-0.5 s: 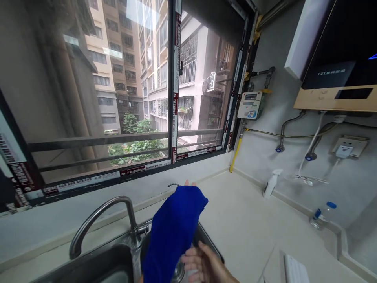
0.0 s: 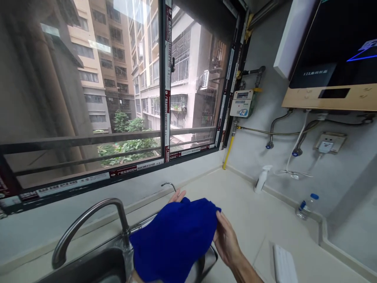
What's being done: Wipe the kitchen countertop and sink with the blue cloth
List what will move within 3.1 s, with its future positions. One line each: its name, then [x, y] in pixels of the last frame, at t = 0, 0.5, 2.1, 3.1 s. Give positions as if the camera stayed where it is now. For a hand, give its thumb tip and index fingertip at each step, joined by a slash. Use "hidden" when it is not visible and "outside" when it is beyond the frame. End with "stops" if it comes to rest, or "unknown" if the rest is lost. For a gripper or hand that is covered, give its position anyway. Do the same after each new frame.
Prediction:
blue cloth: [175, 238] [199, 232] [209, 239] [197, 241]
right hand: [216, 213]/[210, 211] [221, 197]/[215, 195] [236, 224]/[233, 218] [226, 212]/[219, 201]

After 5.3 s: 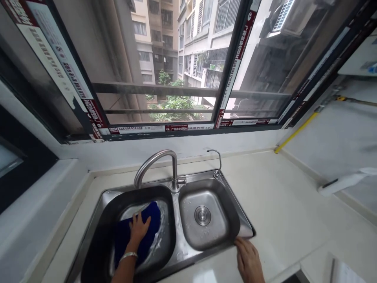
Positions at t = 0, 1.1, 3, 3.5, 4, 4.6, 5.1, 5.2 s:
blue cloth: [139, 230] hidden [135, 225] [147, 252] [143, 223] [148, 222] [157, 221] [159, 221]
right hand: [240, 252]/[232, 243] [245, 259]/[237, 246] stops

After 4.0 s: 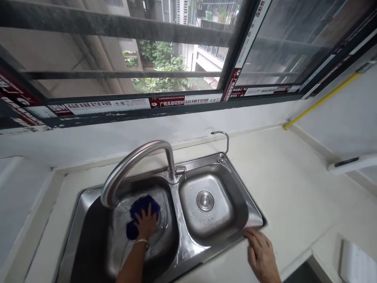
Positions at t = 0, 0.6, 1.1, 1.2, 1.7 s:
blue cloth: [142, 214] [146, 215] [156, 211] [158, 210] [138, 218]
left hand: [156, 216]/[150, 206] [138, 207]/[141, 206] unknown

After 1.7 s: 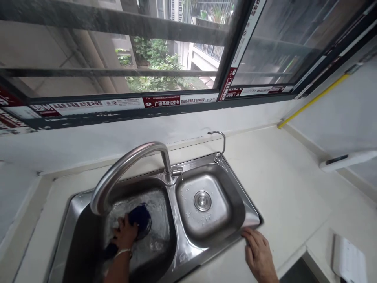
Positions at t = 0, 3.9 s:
blue cloth: [133, 222] [103, 266]
left hand: [134, 220]/[127, 214] [111, 252]/[114, 252]
right hand: [249, 245]/[242, 234] [178, 246]/[175, 221]

